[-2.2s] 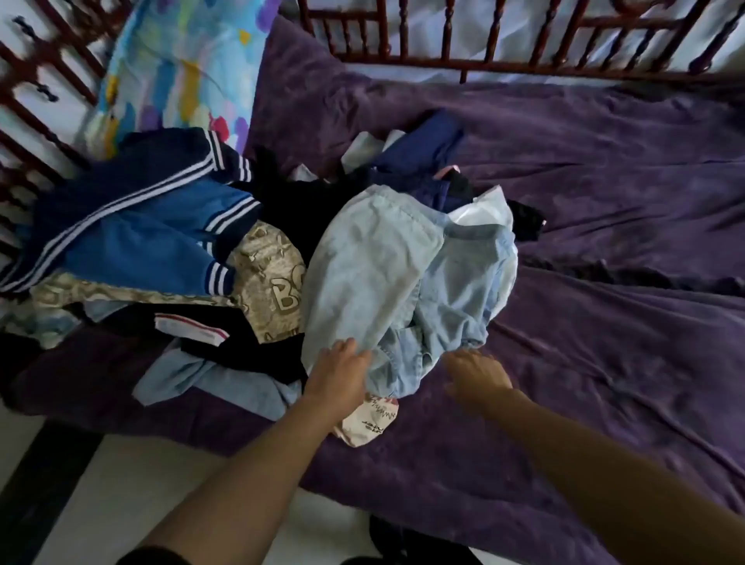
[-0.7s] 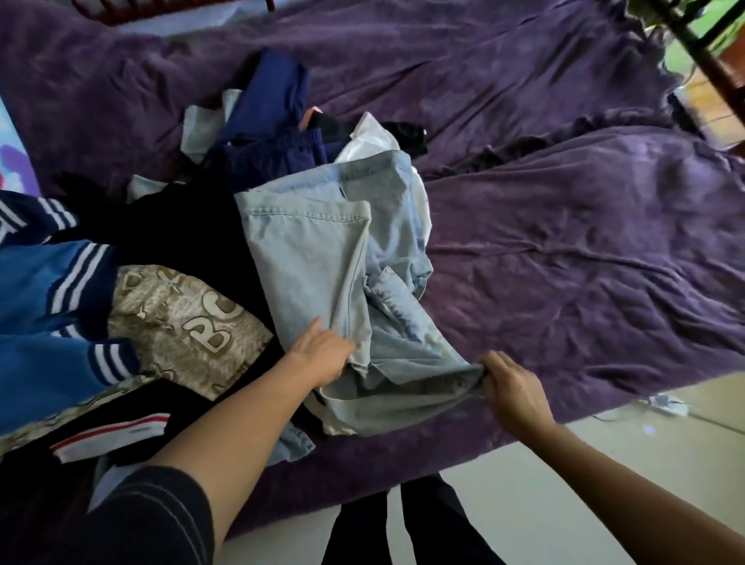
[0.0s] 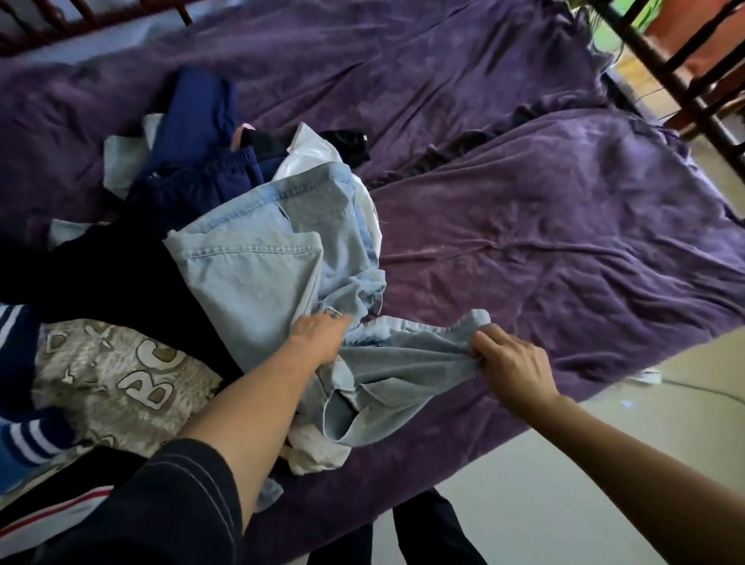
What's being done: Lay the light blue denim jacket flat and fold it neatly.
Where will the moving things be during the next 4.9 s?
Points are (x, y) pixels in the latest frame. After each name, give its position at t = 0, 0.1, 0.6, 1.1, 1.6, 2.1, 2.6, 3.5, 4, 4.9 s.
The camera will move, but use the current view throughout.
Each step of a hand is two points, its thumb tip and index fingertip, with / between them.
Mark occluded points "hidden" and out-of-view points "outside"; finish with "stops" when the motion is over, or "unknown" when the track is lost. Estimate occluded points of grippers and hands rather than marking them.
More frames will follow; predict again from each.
light blue denim jacket: (320, 297) (318, 296) (317, 320) (485, 492) outside hidden hidden hidden hidden (637, 252)
left hand: (329, 337)/(343, 324) (330, 349)/(346, 331) (359, 335)/(383, 302) (374, 249)/(365, 275) unknown
right hand: (486, 360)/(480, 356) (478, 356)/(471, 363) (498, 418)/(480, 442) outside outside unknown

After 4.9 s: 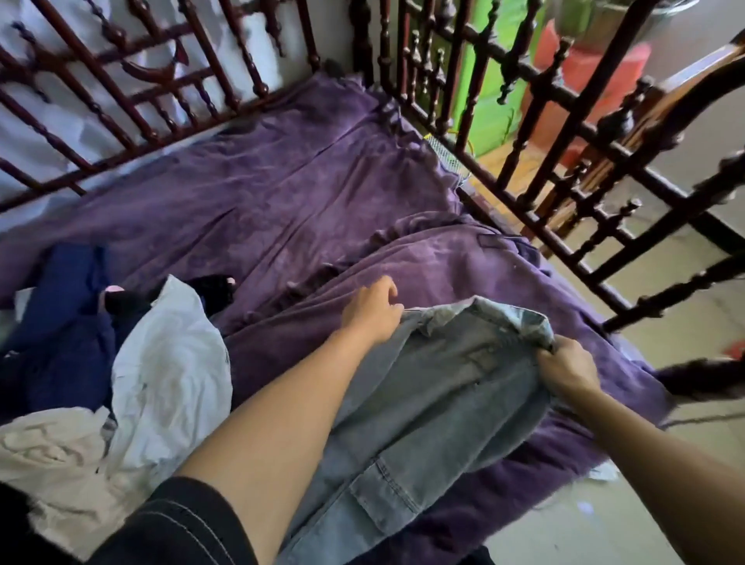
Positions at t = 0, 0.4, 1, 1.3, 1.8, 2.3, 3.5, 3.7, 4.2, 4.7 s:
light blue denim jacket: (425, 419) (405, 426) (402, 408) (389, 427) (385, 442) (386, 415) (364, 405) (364, 407) (364, 407) (373, 411)
left hand: (400, 306)/(393, 301) (352, 399)/(337, 380) (324, 351)/(321, 352) (337, 407)/(333, 366) (371, 437)/(363, 453) (264, 403)/(261, 408) (220, 426)/(185, 435) (208, 380)/(192, 375) (222, 380)/(217, 369) (361, 545)/(339, 544)
right hand: (543, 354)/(538, 355) (454, 348)/(448, 319) (436, 311)/(429, 304) (434, 355)/(413, 333) (435, 332)/(437, 336) (402, 302)/(414, 304) (359, 399)/(375, 395) (340, 341)/(334, 326) (359, 360)/(346, 334) (467, 481)/(459, 460)

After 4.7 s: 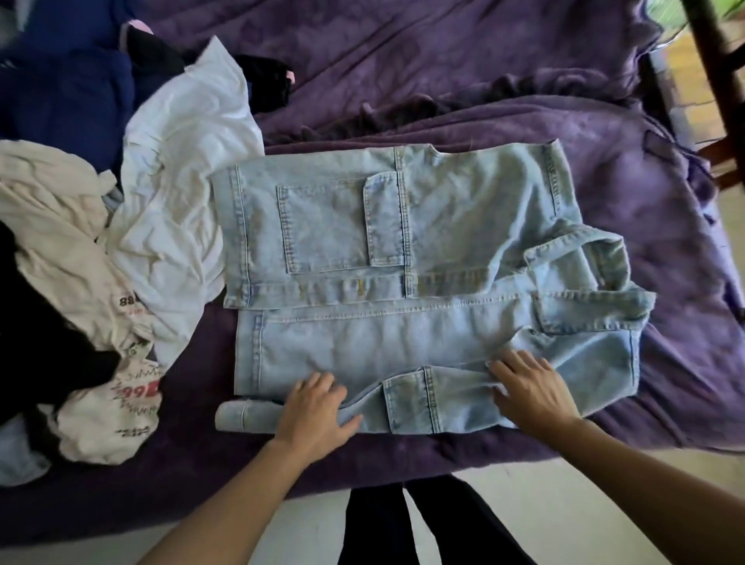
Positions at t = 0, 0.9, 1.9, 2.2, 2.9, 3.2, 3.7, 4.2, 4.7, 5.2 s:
light blue denim jacket: (419, 297) (419, 294) (415, 279) (412, 286) (416, 296) (410, 297) (405, 292) (419, 297) (421, 288) (407, 216)
left hand: (361, 420)/(338, 409) (261, 345)/(257, 346) (273, 324)/(260, 318) (256, 374)/(258, 373) (267, 413)/(264, 384) (402, 401)/(405, 381) (435, 384)/(435, 350) (447, 423)/(444, 380) (297, 410)/(305, 397) (225, 175)/(232, 167)
right hand: (499, 408)/(499, 384) (517, 285)/(527, 283) (363, 398)/(354, 339) (408, 362)/(407, 359) (433, 398)/(424, 357) (579, 330)/(600, 303) (575, 295)/(582, 285) (554, 398)/(555, 377) (572, 368)/(573, 357) (549, 141)/(546, 127)

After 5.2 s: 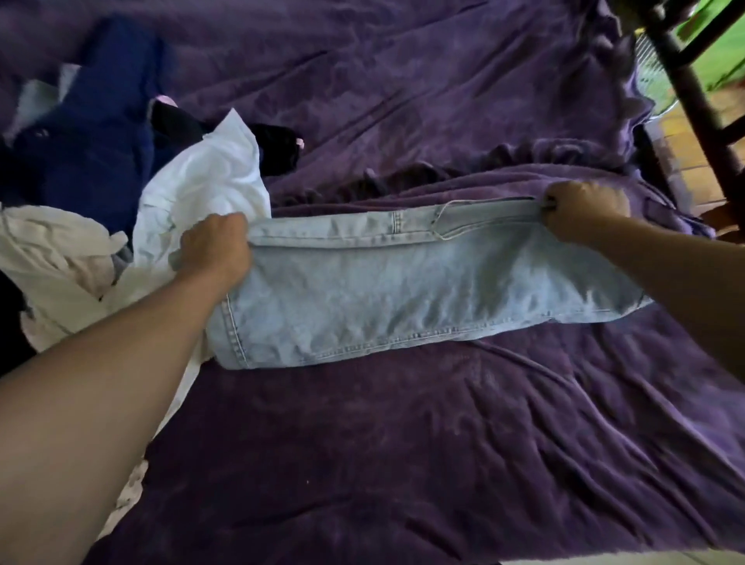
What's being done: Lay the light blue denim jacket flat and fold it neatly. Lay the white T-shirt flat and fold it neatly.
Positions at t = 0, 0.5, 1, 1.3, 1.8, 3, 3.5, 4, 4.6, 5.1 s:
light blue denim jacket: (407, 280) (398, 288) (428, 272) (389, 266) (367, 273) (264, 291) (284, 295) (285, 302) (567, 301) (630, 312)
left hand: (228, 243)/(235, 234) (415, 306)/(413, 270) (423, 300)/(412, 248) (316, 286)/(309, 267) (412, 293)/(412, 262) (179, 290)/(170, 280) (272, 307)/(252, 275) (279, 250)/(258, 233) (552, 237)/(524, 223) (600, 302)/(601, 261)
right hand: (548, 213)/(544, 198) (577, 257)/(630, 248) (612, 226)/(637, 203) (431, 252)/(426, 212) (508, 250)/(531, 233) (268, 274)/(276, 253) (309, 279)/(320, 241) (313, 302)/(340, 263) (619, 306)/(653, 253) (710, 324)/(721, 302)

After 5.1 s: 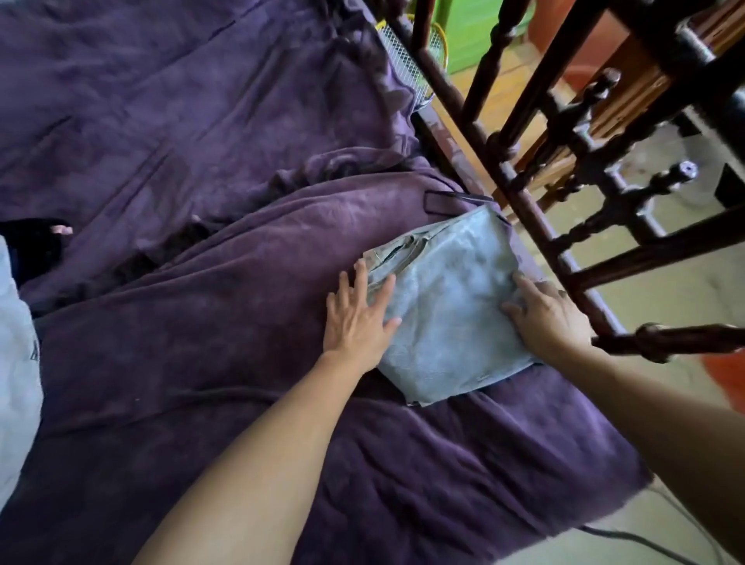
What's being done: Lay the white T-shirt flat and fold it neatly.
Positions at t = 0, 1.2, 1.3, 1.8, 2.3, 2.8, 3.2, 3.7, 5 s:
white T-shirt: (16, 373) (16, 373) (16, 373) outside outside outside hidden hidden hidden
left hand: (397, 316)/(388, 272) outside outside outside outside outside unknown
right hand: (505, 303)/(514, 275) outside outside outside outside unknown

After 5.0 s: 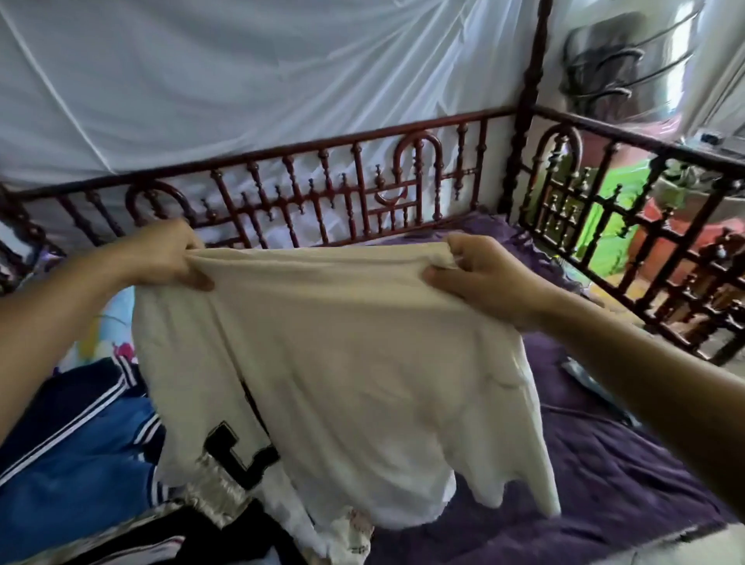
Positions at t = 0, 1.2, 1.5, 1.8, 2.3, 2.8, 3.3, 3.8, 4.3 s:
white T-shirt: (343, 379) (517, 400) (506, 404) (502, 411) (486, 397) (488, 407) (488, 407) (481, 397) (487, 402)
left hand: (215, 295)/(195, 283) (498, 316)/(499, 312) (434, 353)/(433, 349) (389, 396)/(381, 388) (368, 368)/(369, 369) (392, 393)/(386, 388) (457, 550)/(448, 522) (436, 508)/(438, 499) (445, 515)/(451, 508)
right hand: (422, 273)/(434, 278) (630, 413)/(629, 407) (551, 379)/(546, 366) (478, 330)/(479, 319) (482, 306)/(482, 305) (485, 333)/(483, 324) (586, 513)/(569, 475) (565, 415)/(560, 411) (561, 409)/(561, 409)

